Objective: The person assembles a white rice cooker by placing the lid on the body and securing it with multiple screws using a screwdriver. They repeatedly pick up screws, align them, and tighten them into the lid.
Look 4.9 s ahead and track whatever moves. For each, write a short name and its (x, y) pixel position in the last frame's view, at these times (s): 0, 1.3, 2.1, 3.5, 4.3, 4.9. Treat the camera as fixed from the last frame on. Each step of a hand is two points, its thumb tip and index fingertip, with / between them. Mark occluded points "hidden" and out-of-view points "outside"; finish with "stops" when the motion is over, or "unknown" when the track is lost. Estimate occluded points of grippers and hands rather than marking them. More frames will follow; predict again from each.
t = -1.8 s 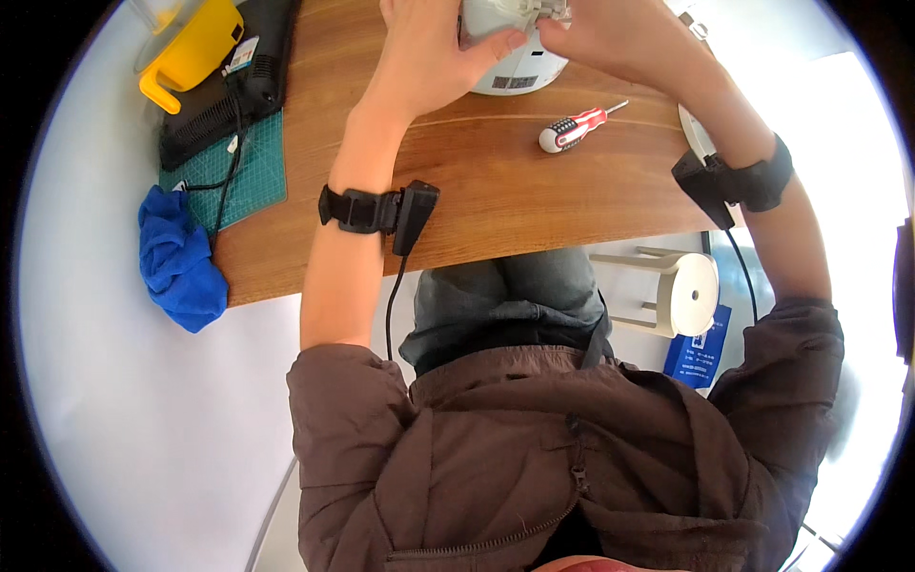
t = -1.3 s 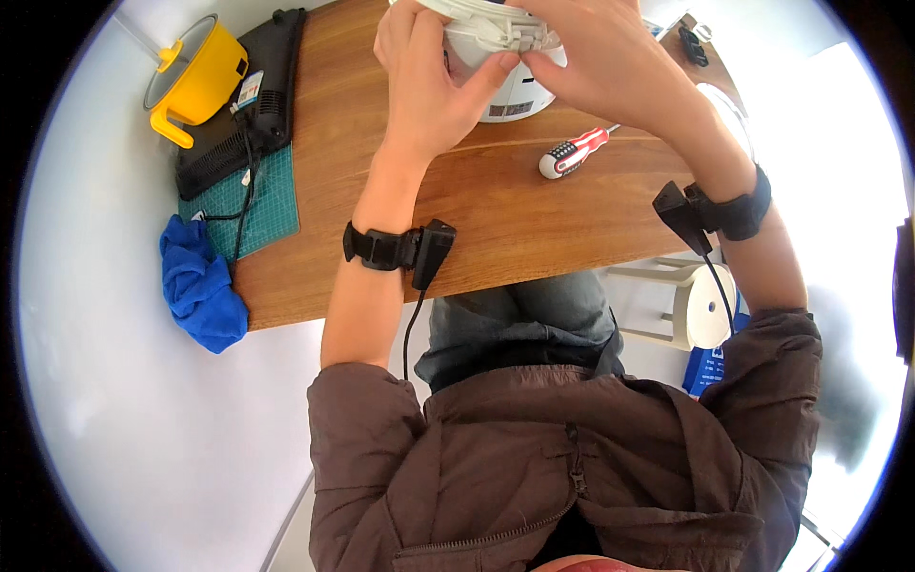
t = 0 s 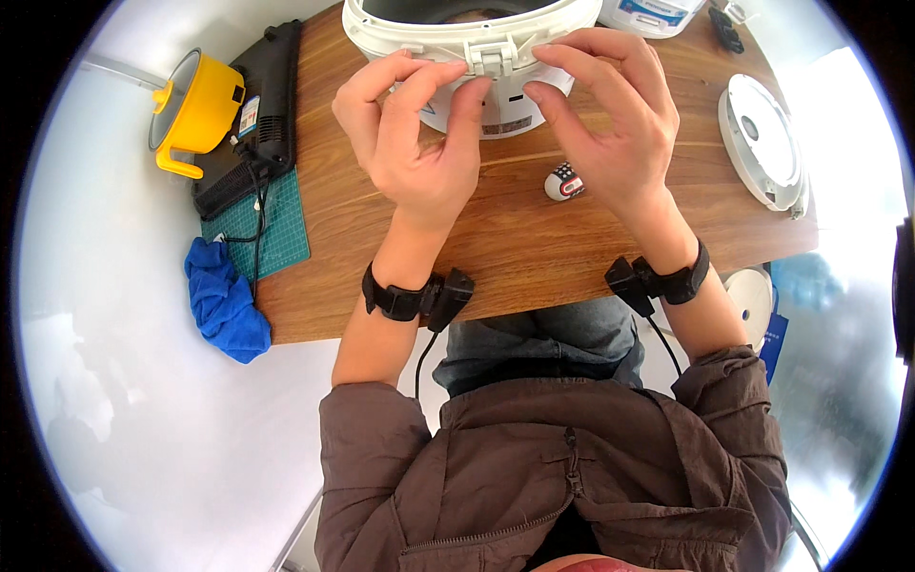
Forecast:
round silver inner lid with a hole: (763, 136) (763, 136) (773, 136) hidden hidden outside
left hand: (476, 80)/(461, 67) (483, 92)/(445, 56) (494, 84)/(422, 14) outside unknown
right hand: (537, 87)/(539, 51) (569, 113)/(564, 65) (756, 150)/(763, 136) (570, 25)/outside unknown

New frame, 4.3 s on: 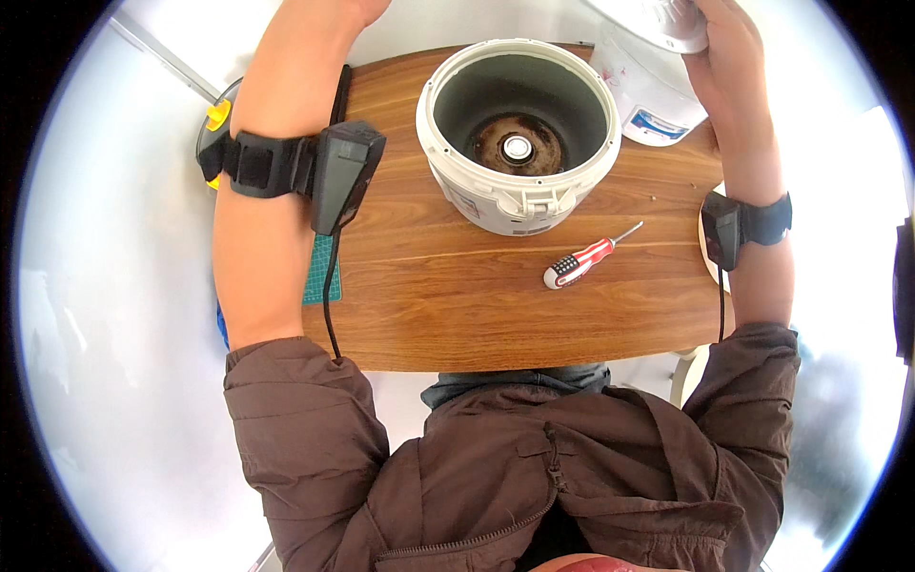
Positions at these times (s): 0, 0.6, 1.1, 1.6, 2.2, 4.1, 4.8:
round silver inner lid with a hole: (655, 17) (533, 55) (534, 45) (556, 30) hidden (520, 116) (512, 130)
left hand: outside outside (455, 13)/outside (408, 7)/(437, 12) outside (492, 48)/(491, 43) (493, 54)/(488, 51)
right hand: outside (651, 30)/(623, 29) (644, 43)/(623, 30) (666, 41)/(643, 31) unknown

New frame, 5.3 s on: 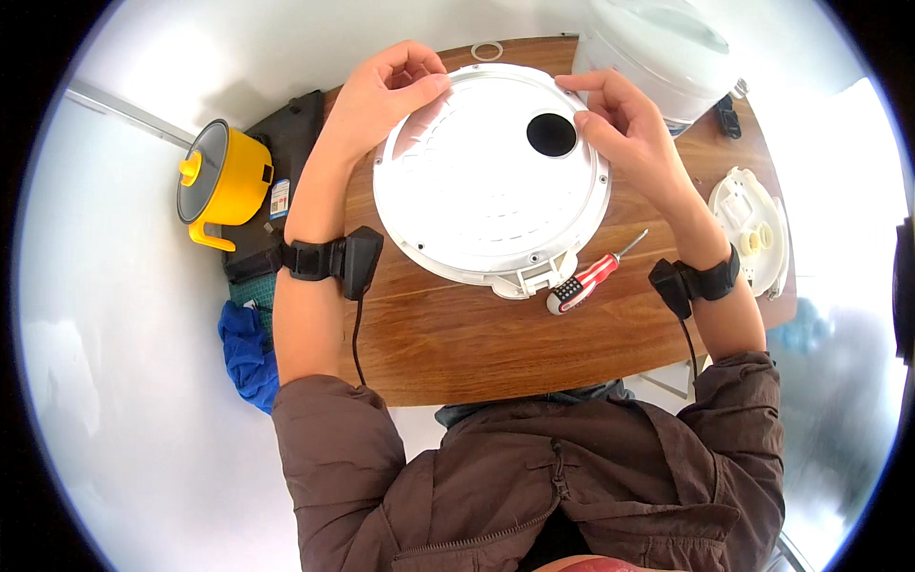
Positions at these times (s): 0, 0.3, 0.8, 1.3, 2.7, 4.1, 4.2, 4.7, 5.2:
round silver inner lid with a hole: (489, 169) (487, 168) (480, 191) stops
small metal screw: hidden hidden hidden hidden hidden hidden (708, 228) (604, 314) (588, 300)
left hand: (444, 85)/(442, 81) (440, 83)/(439, 78) (415, 106)/(412, 103) (399, 102)/(404, 98) (378, 86)/(397, 96) (330, 106)/(328, 87) (366, 185)/(356, 148) (587, 326)/(610, 289) (499, 279)/(499, 242)
right hand: (577, 117)/(562, 88) (573, 116)/(568, 78) (556, 135)/(551, 96) (552, 135)/(549, 104) (741, 260)/(741, 252) (742, 208)/(743, 202) (720, 230)/(723, 217) (623, 297)/(622, 272) (593, 294)/(595, 265)

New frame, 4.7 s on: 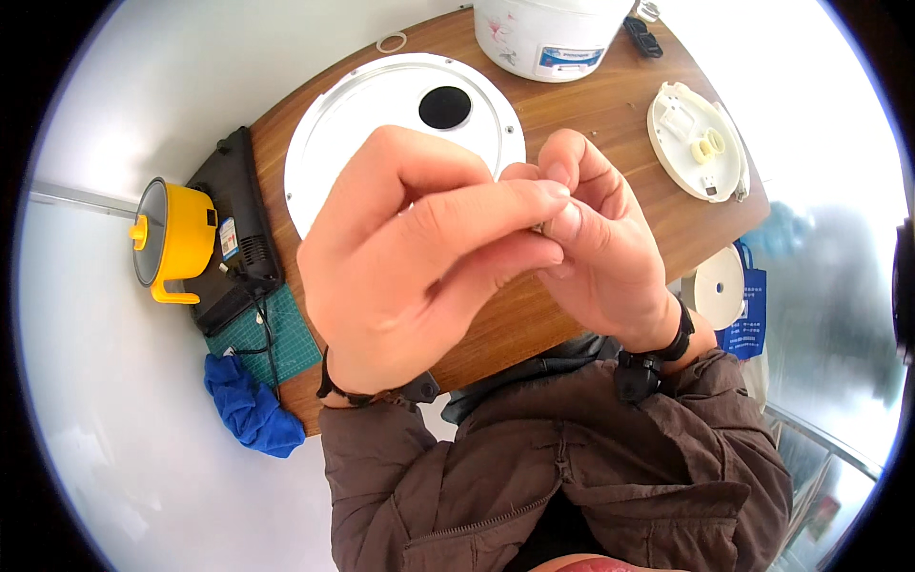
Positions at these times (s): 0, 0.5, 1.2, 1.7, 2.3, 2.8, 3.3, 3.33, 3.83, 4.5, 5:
red and white screwdriver: (541, 230) (536, 238) (854, 173) (782, 162) (745, 190) (543, 114) (476, 150) (477, 145) (458, 163) (459, 194) (487, 152)
small metal screw: (543, 227) (523, 219) (496, 209) (493, 213) (479, 192) (460, 193) hidden hidden hidden hidden (461, 224)
left hand: (534, 252)/(535, 191) (405, 211)/(393, 173) (463, 231)/(489, 200) (461, 230)/(480, 205) (445, 210)/(453, 195) (449, 206)/(444, 193) (451, 207)/(451, 198) (454, 207)/(452, 198) (458, 214)/(447, 203) (466, 211)/(464, 188) (427, 242)/(421, 229)
right hand: (557, 201)/(551, 179) (553, 239)/(545, 209) (823, 185)/(874, 166) (822, 222)/(873, 186) unknown

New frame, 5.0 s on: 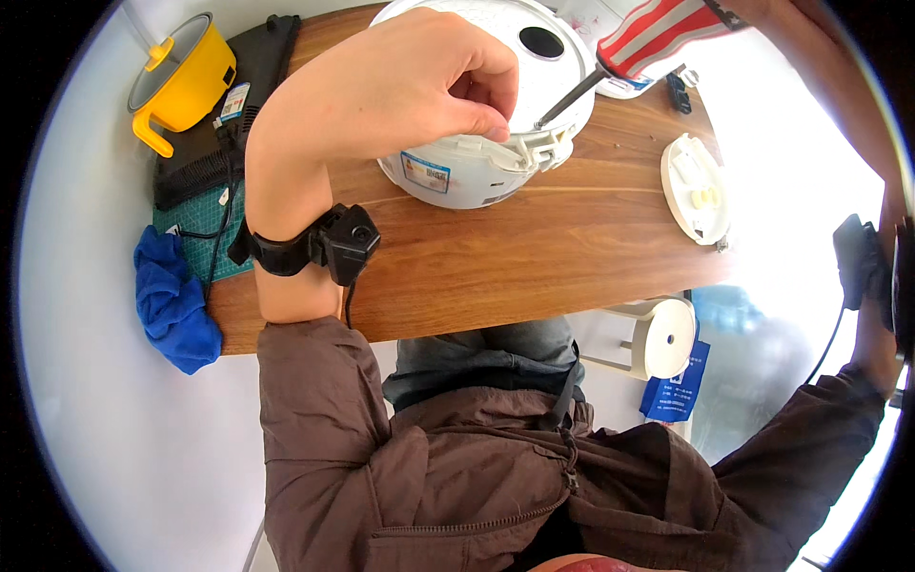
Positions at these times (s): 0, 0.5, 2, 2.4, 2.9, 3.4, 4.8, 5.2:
red and white screwdriver: (658, 31) (658, 28) (762, 81) (720, 187) (714, 231) (699, 241) stops
small metal screw: hidden hidden hidden hidden hidden hidden (686, 181) (698, 164)
left hand: (493, 131)/(494, 116) (506, 124)/(496, 110) (530, 120)/(518, 105) (516, 118)/(520, 107) (651, 274)/(658, 261) (677, 163)/(676, 160) (683, 187)/(676, 179) (690, 163)/(697, 156)
right hand: outside outside (810, 46)/(810, 44) (750, 167)/(754, 150) (741, 236)/(734, 226) (715, 255)/(709, 245) stops

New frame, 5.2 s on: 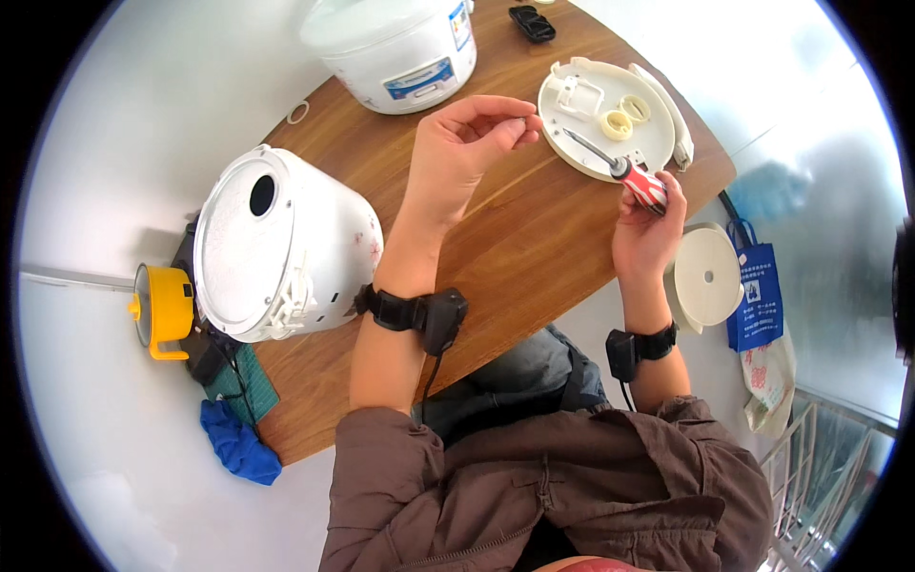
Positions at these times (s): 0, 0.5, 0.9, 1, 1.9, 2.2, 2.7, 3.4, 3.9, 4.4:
red and white screwdriver: (642, 186) (617, 174) (634, 174) (638, 171) (112, 258) (115, 278) (117, 281) (120, 282) (125, 300) (141, 283)
small metal screw: (533, 116) (472, 123) (469, 113) (470, 109) (171, 239) (205, 247) (213, 251) (216, 242) (219, 253) (214, 270)
left hand: (519, 126)/(527, 107) (458, 133)/(468, 108) (456, 120)/(464, 98) (454, 115)/(463, 94) (171, 249)/(167, 239) (201, 255)/(199, 243) (212, 259)/(211, 247) (211, 254)/(214, 242) (214, 259)/(216, 245) (207, 266)/(212, 251)
right hand: (674, 182)/(658, 173) (661, 168)/(642, 159) (680, 187)/(669, 160) (683, 193)/(680, 160) (88, 236)/(76, 201) (90, 272)/(82, 238) (88, 285)/(83, 245) (84, 289)/(81, 244) (86, 304)/(75, 264) (84, 290)/(90, 249)

